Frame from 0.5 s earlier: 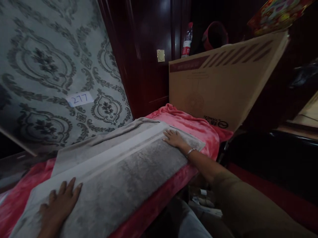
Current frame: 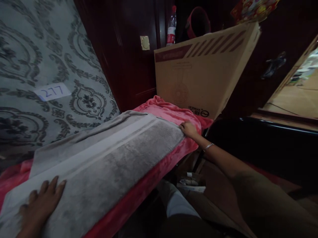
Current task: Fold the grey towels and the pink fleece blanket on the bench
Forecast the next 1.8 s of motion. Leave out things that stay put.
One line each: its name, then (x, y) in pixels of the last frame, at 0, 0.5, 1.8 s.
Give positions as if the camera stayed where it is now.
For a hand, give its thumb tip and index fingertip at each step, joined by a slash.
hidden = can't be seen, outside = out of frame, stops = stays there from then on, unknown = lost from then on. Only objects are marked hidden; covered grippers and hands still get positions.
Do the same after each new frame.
grey towel with pale stripes: (107, 164) (111, 167) (128, 161)
right hand: (180, 126)/(180, 127) (177, 128)/(180, 130) (173, 130)/(179, 131)

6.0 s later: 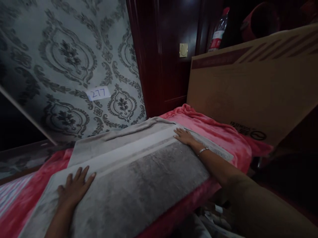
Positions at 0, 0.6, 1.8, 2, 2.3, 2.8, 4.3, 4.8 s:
grey towel with pale stripes: (139, 173) (139, 173) (139, 173) (148, 183) (148, 181) (159, 177) (161, 174) (161, 170)
right hand: (174, 136)/(174, 131) (171, 154)/(169, 145) (194, 169)/(188, 160) (194, 170)/(187, 161) (194, 170)/(187, 161) (192, 170)/(186, 161) (166, 174)/(163, 173) (138, 159)/(137, 149)

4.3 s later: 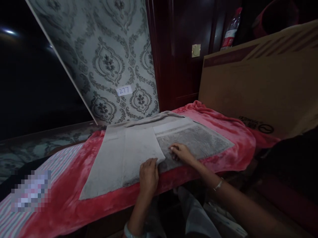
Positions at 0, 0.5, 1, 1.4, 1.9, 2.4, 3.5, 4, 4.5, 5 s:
left hand: (154, 165)/(158, 159) (149, 170)/(155, 158) (151, 170)/(157, 161) (157, 170)/(162, 160) (144, 159)/(142, 150) (135, 152)/(139, 149) (142, 135)/(140, 132) (155, 144)/(157, 137) (154, 133)/(155, 129) (143, 149)/(146, 143)
right hand: (170, 149)/(168, 149) (150, 138)/(150, 132) (154, 139)/(152, 132) (155, 139)/(154, 133) (146, 147)/(147, 137) (142, 164)/(141, 152) unknown

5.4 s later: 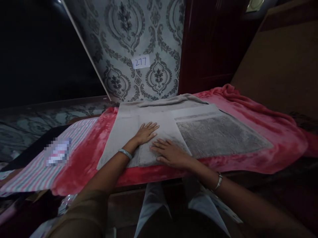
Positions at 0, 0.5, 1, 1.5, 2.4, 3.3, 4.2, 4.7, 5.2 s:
grey towel with pale stripes: (186, 134) (186, 134) (186, 134) (186, 134) (186, 134) hidden (172, 128) (171, 129) (167, 132)
left hand: (156, 134)/(159, 127) (156, 134)/(158, 126) (156, 145)/(157, 137) (159, 168)/(162, 158) (167, 160)/(170, 149) (180, 160)/(184, 147) (147, 130)/(149, 127) (155, 123)/(152, 116) (148, 130)/(148, 122)
right hand: (154, 160)/(148, 149) (148, 176)/(139, 159) (165, 153)/(158, 148) (163, 141)/(157, 132) (213, 143)/(210, 135) unknown

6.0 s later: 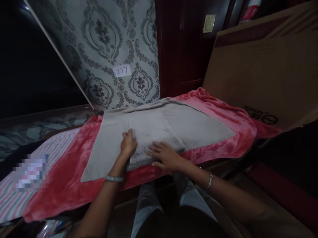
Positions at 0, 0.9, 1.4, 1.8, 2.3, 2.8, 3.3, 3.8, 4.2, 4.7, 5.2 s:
left hand: (133, 139)/(131, 129) (160, 168)/(158, 155) (158, 167)/(158, 157) (157, 165)/(158, 152) (183, 167)/(179, 150) (179, 160)/(178, 152) (156, 167)/(155, 152) (154, 168)/(153, 160) (155, 170)/(152, 158) (140, 173)/(143, 162) (124, 171)/(128, 163)
right hand: (152, 165)/(146, 152) (138, 138)/(130, 133) (132, 125)/(128, 121) (144, 130)/(138, 124) (153, 130)/(147, 125) (149, 118)/(146, 116) (140, 145)/(132, 141) (131, 126)/(128, 123) (134, 122)/(130, 117) (147, 156)/(140, 149) (149, 163)/(142, 155)

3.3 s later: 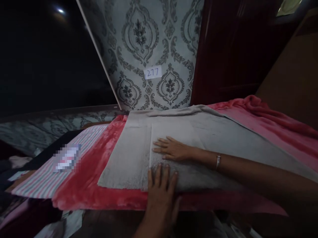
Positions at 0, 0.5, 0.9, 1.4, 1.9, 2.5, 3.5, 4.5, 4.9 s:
grey towel with pale stripes: (179, 151) (179, 151) (179, 151) (179, 151) (179, 151) (179, 151) (179, 151) (179, 152) (194, 171)
left hand: (178, 195)/(180, 175) (174, 190)/(174, 181) (176, 194)/(174, 180) (158, 197)/(163, 184) (140, 190)/(146, 180) (146, 178)/(148, 171) (152, 178)/(148, 178) (146, 167)/(143, 155) (148, 165)/(149, 146)
right hand: (162, 158)/(153, 150) (153, 130)/(151, 126) (157, 127)/(154, 120) (168, 175)/(161, 163) (169, 187)/(162, 172) (170, 188)/(162, 173) (169, 188)/(162, 172) (181, 179)/(163, 158) (237, 228)/(199, 194)

